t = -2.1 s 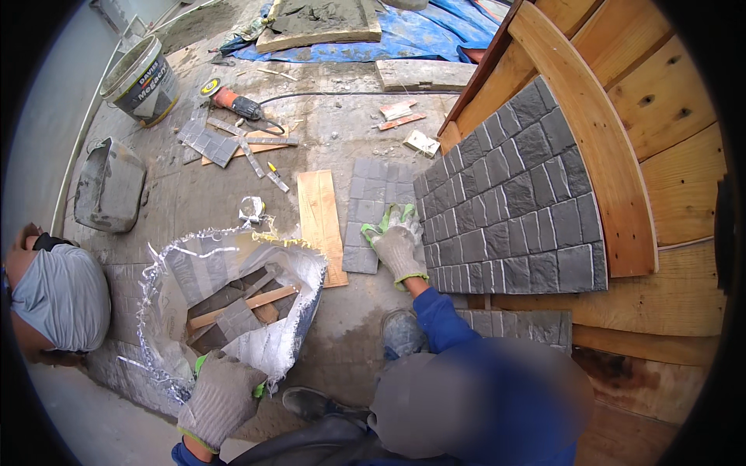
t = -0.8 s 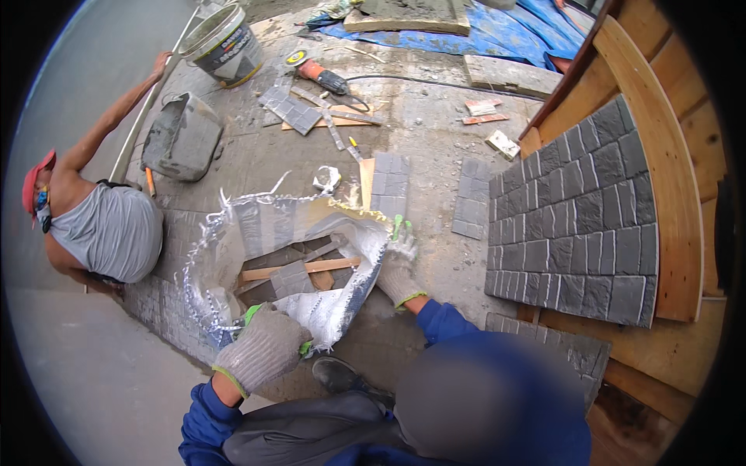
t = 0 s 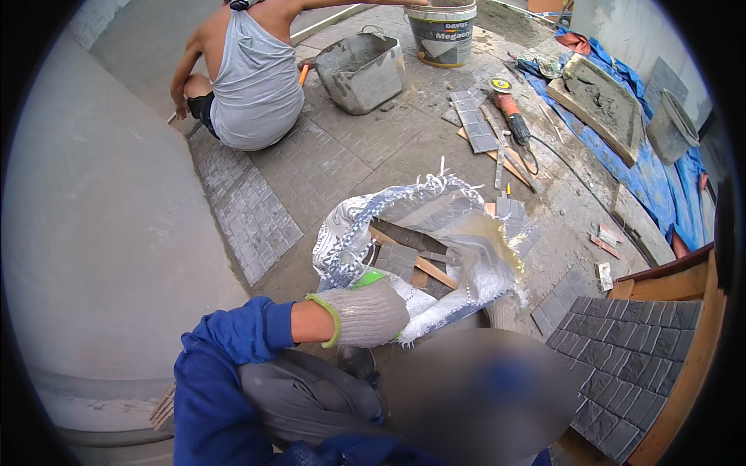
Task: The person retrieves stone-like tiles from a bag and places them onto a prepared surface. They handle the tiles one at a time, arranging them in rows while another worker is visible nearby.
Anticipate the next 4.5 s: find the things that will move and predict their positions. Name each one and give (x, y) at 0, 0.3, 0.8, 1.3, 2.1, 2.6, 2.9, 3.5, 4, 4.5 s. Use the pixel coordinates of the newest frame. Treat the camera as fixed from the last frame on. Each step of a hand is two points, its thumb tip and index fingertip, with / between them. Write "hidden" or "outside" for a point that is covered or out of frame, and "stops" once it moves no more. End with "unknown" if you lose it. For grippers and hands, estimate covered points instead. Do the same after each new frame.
white woven cement sack: (414, 256) (424, 257) (425, 255) (413, 265) (407, 240) (409, 248) (400, 249) (403, 245) (404, 244) (413, 253)
gray stone-pattern tile strip: (511, 219) (512, 230) (509, 234) (510, 274) (439, 302) (550, 274) (534, 283) (531, 286) (524, 288) (543, 280)
tan face-down tile strip: (491, 211) (491, 211) (491, 211) (495, 271) (433, 315) (528, 267) (518, 277) (512, 277) (509, 279) (533, 265)
left hand: (375, 330)/(372, 324) (375, 327)/(375, 320) (365, 328)/(368, 322) (362, 340)/(364, 333) (354, 335)/(359, 330) (345, 321)/(347, 318) (345, 324)/(346, 321) (346, 320)/(347, 316) (348, 320)/(351, 315) (360, 325)/(368, 317)
right hand: (483, 295)/(490, 288) (485, 291)/(492, 286) (482, 294)/(489, 290) (505, 301)/(508, 300) (476, 329)/(487, 310) (546, 299)/(534, 303) (532, 304)/(527, 315) (519, 309)/(515, 317) (518, 307)/(515, 319) (508, 283)/(516, 274)

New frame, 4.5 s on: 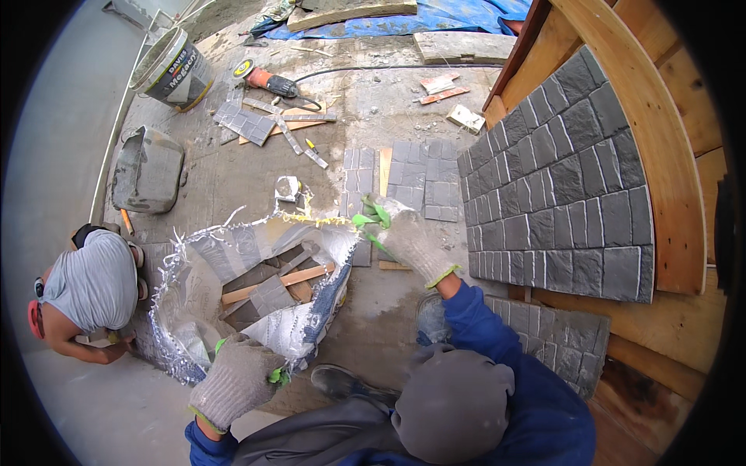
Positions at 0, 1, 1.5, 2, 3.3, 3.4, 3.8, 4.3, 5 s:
white woven cement sack: (256, 294) (301, 290) (289, 277) (200, 359) (214, 278) stops
small mortar-stained cup: (288, 189) (288, 189) (288, 189) (288, 189) (288, 189) (288, 189) (296, 193) (433, 103) (454, 121)
left hand: (278, 379)/(278, 368) (218, 329)/(141, 291) (274, 271)/(261, 262) (164, 380)/(165, 372) (164, 330)/(164, 328) (164, 324)/(162, 319) (167, 321)/(167, 323) (171, 315)/(172, 314) (177, 321)/(171, 326)
right hand: (366, 224)/(371, 207) (376, 264)/(371, 245) (395, 223)/(392, 220) (150, 374)/(134, 368) (307, 194)/(321, 168) (293, 207)/(300, 166) (296, 211)/(302, 177) (433, 117)/(443, 104) (393, 121)/(400, 88)

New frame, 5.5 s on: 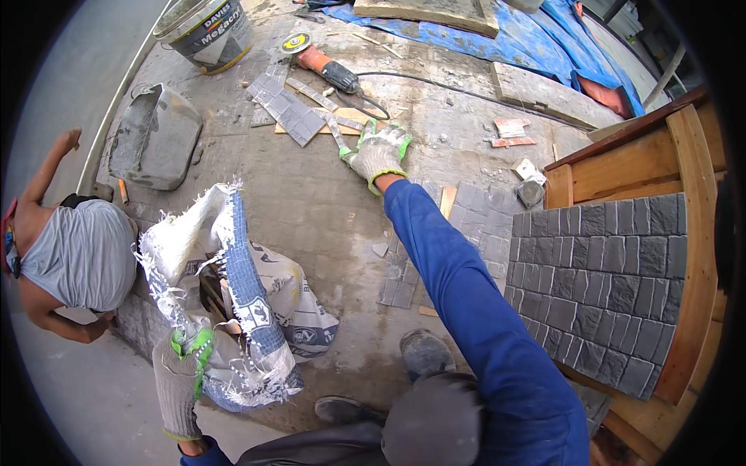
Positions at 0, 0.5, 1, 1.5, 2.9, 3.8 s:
white woven cement sack: (239, 297) (237, 293) (233, 294) (238, 293) (233, 311) (223, 306)
gray stone-pattern tile strip: (286, 108) (286, 108) (305, 123) (329, 155) (371, 215) (371, 215)
long thin tile offcuts: (338, 128) (335, 130) (355, 156) (387, 189) (157, 200) (195, 128)
left hand: (205, 345)/(191, 338) (204, 337)/(196, 331) (200, 339)/(191, 340) (195, 349)/(186, 339) (191, 362)/(177, 356) (174, 347)/(171, 350)
right hand: (343, 149)/(377, 120) (360, 145)/(363, 140) (386, 181)/(395, 179) (423, 224)/(434, 219) (492, 309)/(494, 229) (587, 187)/(591, 113)

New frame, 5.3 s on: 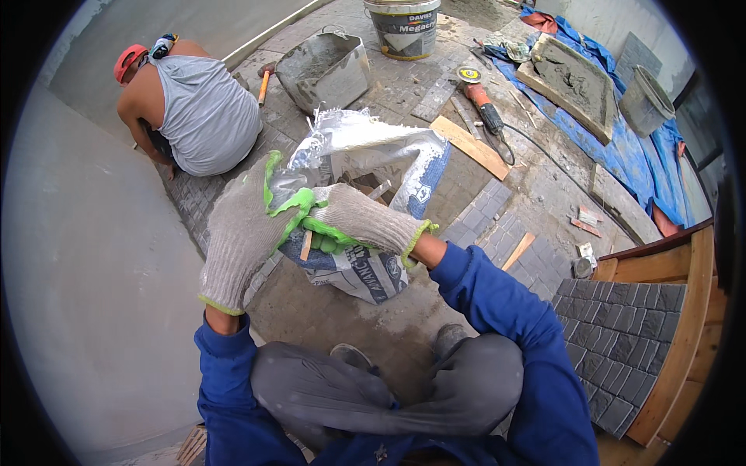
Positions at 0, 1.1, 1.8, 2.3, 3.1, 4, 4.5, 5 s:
white woven cement sack: (367, 198) (378, 212) (319, 214) (306, 262) hidden hidden (307, 258) (301, 263)
long thin tile offcuts: (308, 241) (382, 204) hidden hidden hidden hidden hidden hidden
left hand: (307, 203)/(279, 169) (323, 276)/(308, 229) (211, 228)/(220, 210) (176, 245)/(180, 233) unknown
right hand: (318, 241)/(310, 216) (433, 249)/(434, 227) (322, 290)/(325, 268) (396, 238)/(394, 224) (450, 155)/(468, 136) (451, 136)/(462, 138) (489, 148)/(489, 143) (313, 286)/(303, 272)

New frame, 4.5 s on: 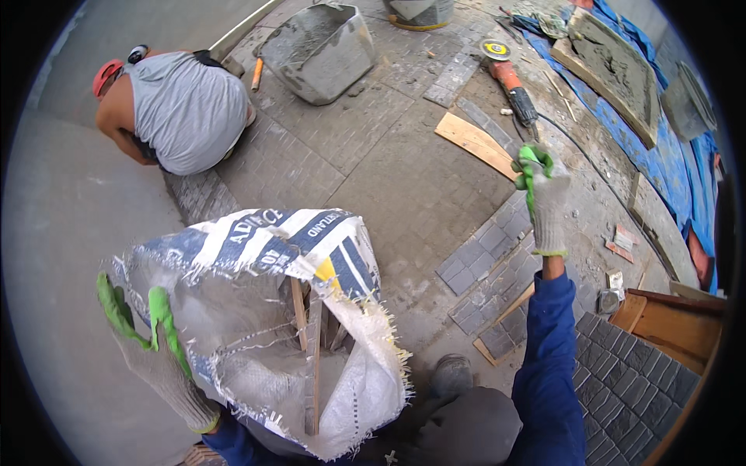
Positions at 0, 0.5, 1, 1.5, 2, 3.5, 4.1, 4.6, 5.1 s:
white woven cement sack: (268, 320) (277, 302) (294, 315) (294, 307) stops
mortar-stained gray tile strip: (455, 75) (455, 75) (455, 75) (455, 75) (462, 73) (416, 124) (467, 153) (475, 170) (473, 194)
tan face-down tile strip: (478, 144) (478, 144) (478, 144) (478, 144) (478, 144) (478, 144) (506, 172) (512, 179) (504, 219)
left hand: (151, 294)/(107, 278) (177, 302)/(149, 275) (169, 280)/(154, 254) (219, 162)/(201, 107) (471, 114)/(459, 102) (374, 123)/(372, 126) (426, 168)/(434, 125) (457, 202)/(447, 160) (486, 212)/(464, 219)
right hand: (520, 154)/(521, 146) (282, 342)/(271, 326) (305, 349)/(282, 314) (517, 320)/(553, 317) (497, 252)/(527, 237) (485, 254)/(518, 237) (483, 252)/(520, 237) (488, 245)/(522, 230) (517, 275)/(509, 258)

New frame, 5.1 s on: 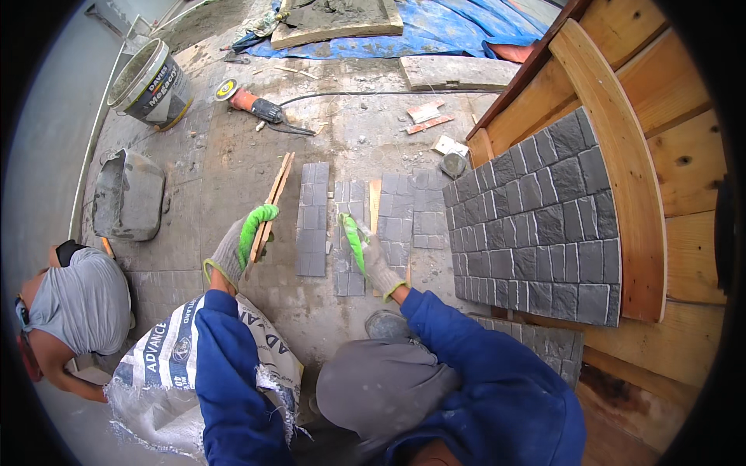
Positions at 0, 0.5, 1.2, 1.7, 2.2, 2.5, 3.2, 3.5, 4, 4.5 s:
tan face-down tile strip: (374, 210) (374, 210) (374, 210) (374, 210) (374, 229) (389, 215) (380, 232) (378, 214) (370, 233) (370, 233)
mortar-stained gray tile strip: (275, 204) (395, 213) (398, 220) (396, 225) (395, 231) (400, 214) (404, 250) (401, 231) (392, 238) (391, 237)
tan face-down tile strip: (269, 207) (410, 174) (394, 176) (390, 181) (376, 185) (395, 207) (398, 191) (398, 177) (389, 174) (386, 172)
left hand: (272, 211)/(270, 228) (395, 262)/(358, 234) (413, 270)/(368, 242) (401, 268)/(365, 251) (405, 266)/(383, 269) (409, 257)/(385, 254) (403, 259)/(404, 252) (400, 247)/(379, 253) (363, 271)/(335, 252) (364, 259)/(339, 247)
right hand: (349, 223)/(343, 218) (386, 223)/(380, 224) (400, 233)/(419, 242) (398, 243)/(414, 252) (398, 244)/(416, 223) (410, 242)/(411, 236) (415, 246)/(402, 247) (407, 241)/(409, 245) (399, 230)/(414, 237) (417, 266)/(413, 265)

